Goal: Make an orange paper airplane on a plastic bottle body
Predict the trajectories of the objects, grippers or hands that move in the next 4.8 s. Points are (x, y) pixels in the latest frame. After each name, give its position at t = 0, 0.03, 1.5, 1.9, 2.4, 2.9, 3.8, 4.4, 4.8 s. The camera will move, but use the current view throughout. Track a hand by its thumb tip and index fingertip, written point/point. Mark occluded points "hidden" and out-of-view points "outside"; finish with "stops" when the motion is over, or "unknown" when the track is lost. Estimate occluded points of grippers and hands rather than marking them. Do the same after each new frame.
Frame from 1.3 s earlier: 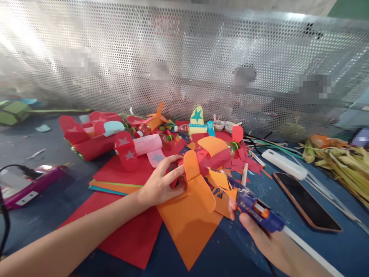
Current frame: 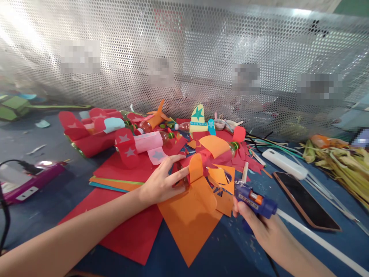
red bottle airplane with orange wings: (208, 159) (208, 159) (209, 162) (208, 160) (199, 145) (200, 147) (211, 168) stops
blue hot glue gun: (254, 203) (253, 203) (276, 182) (281, 178) (255, 178) (257, 193) stops
orange paper strip: (223, 205) (223, 205) (223, 205) (223, 205) (223, 205) (213, 198) (233, 174) (223, 177) (225, 175)
left hand: (182, 178)/(193, 169) (183, 179)/(194, 169) (183, 177)/(191, 169) (182, 176)/(192, 165) (178, 167)/(175, 145) (180, 169)/(176, 146) (184, 185)/(191, 164) (185, 187)/(193, 167) (184, 186)/(193, 167)
right hand: (237, 208)/(235, 210) (237, 209)/(234, 211) (255, 182)/(258, 196) (263, 176)/(261, 193) (258, 188)/(256, 180) (224, 201)/(226, 196) (247, 164)/(251, 159) (239, 165)/(243, 162) (237, 165)/(241, 161)

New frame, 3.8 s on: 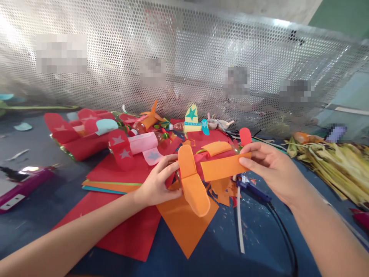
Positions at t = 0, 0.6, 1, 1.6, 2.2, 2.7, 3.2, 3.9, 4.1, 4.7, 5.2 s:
orange paper strip: (225, 167) (219, 168) (218, 167) (216, 167) (211, 164) (209, 163) (209, 165) (206, 167) (206, 167) (207, 166) (206, 156)
left hand: (180, 184)/(187, 162) (181, 185)/(189, 166) (181, 184)/(189, 166) (180, 183)/(188, 167) (179, 180)/(185, 165) (178, 179)/(185, 161) (178, 180)/(185, 163) (179, 181)/(186, 163) (180, 181)/(187, 164) (178, 180)/(185, 162) (179, 177)/(180, 154)
right hand: (238, 160)/(241, 156) (231, 161)/(234, 158) (229, 162)/(233, 158) (228, 159)/(238, 162) (226, 167)/(223, 158) (215, 179)/(208, 164) (207, 184)/(197, 168) (206, 191)/(202, 162) (207, 191)/(202, 164) (212, 188)/(213, 160) (217, 176)/(212, 157)

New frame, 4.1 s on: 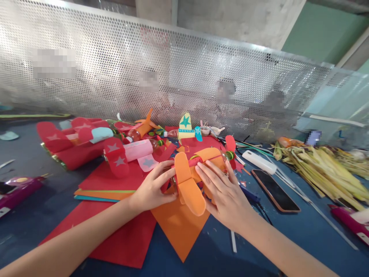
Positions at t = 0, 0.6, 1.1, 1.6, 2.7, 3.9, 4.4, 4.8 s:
blue hot glue gun: (248, 194) (248, 194) (248, 194) (248, 194) (246, 194) hidden (213, 198) (233, 203)
orange paper strip: (199, 171) (200, 169) (198, 161) (196, 162) (197, 167) (199, 166) (197, 165) (197, 164)
left hand: (175, 186)/(182, 169) (174, 185)/(181, 167) (175, 182)/(176, 159) (175, 183)/(171, 159) (177, 188)/(187, 168) (180, 188)/(188, 169) (181, 187)/(187, 167) (180, 181)/(185, 165)
right hand: (201, 194)/(196, 168) (206, 191)/(205, 164) (211, 179)/(205, 162) (242, 163)/(241, 161) (234, 195)/(225, 197) unknown

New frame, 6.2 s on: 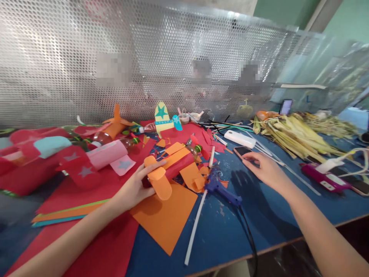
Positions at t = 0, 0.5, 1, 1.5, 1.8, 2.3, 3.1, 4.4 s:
blue hot glue gun: (218, 187) (216, 184) (210, 184) (197, 183) (198, 179) (204, 172) (214, 165) (200, 174)
right hand: (244, 161)/(243, 160) (219, 191)/(221, 183) (210, 196)/(209, 186) (189, 193)/(188, 194) (189, 191)/(187, 196) (194, 183)/(195, 191) (203, 175)/(208, 187) (191, 186)/(194, 193)

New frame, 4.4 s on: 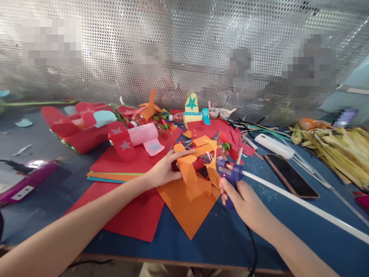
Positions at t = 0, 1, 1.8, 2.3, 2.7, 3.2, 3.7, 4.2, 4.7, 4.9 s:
blue hot glue gun: (228, 171) (248, 162) (223, 175) (243, 168) (264, 172) (256, 180) (259, 180) (263, 179) (267, 178) (267, 178)
right hand: (221, 179)/(220, 187) (238, 169)/(237, 181) (216, 182)/(216, 196) (233, 173)/(231, 187) (253, 177)/(253, 179) (258, 190)/(260, 179) (220, 150)/(209, 149) (221, 158)/(210, 155) stops

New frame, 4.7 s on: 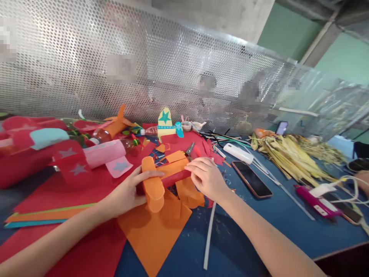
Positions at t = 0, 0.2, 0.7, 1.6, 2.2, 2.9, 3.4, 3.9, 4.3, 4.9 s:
red bottle airplane with orange wings: (172, 173) (171, 173) (169, 171) (169, 174) (171, 175) (171, 173) (166, 156) (167, 158) (171, 169) (173, 170)
blue hot glue gun: (228, 185) (228, 185) (228, 185) (228, 185) (228, 185) (223, 191) (230, 180) (229, 178) (227, 186) (223, 185)
orange paper strip: (173, 167) (172, 168) (171, 165) (170, 169) (173, 170) (174, 167) (168, 150) (168, 151) (174, 166) (175, 166)
left hand: (150, 191)/(162, 176) (150, 191)/(161, 176) (151, 187)/(159, 173) (152, 193)/(159, 177) (152, 195)/(159, 168) (153, 189)/(151, 158) (146, 176)/(138, 149) (150, 174)/(144, 156) (154, 185)/(151, 154) (140, 177)/(145, 156)
right hand: (192, 171)/(183, 170) (191, 171)/(182, 170) (180, 180)/(170, 175) (183, 177)/(176, 174) (195, 171)/(188, 174) (225, 191)/(229, 186) (235, 190)/(232, 181) (236, 187)/(232, 179) (232, 194)/(229, 185) (216, 172)/(215, 176)

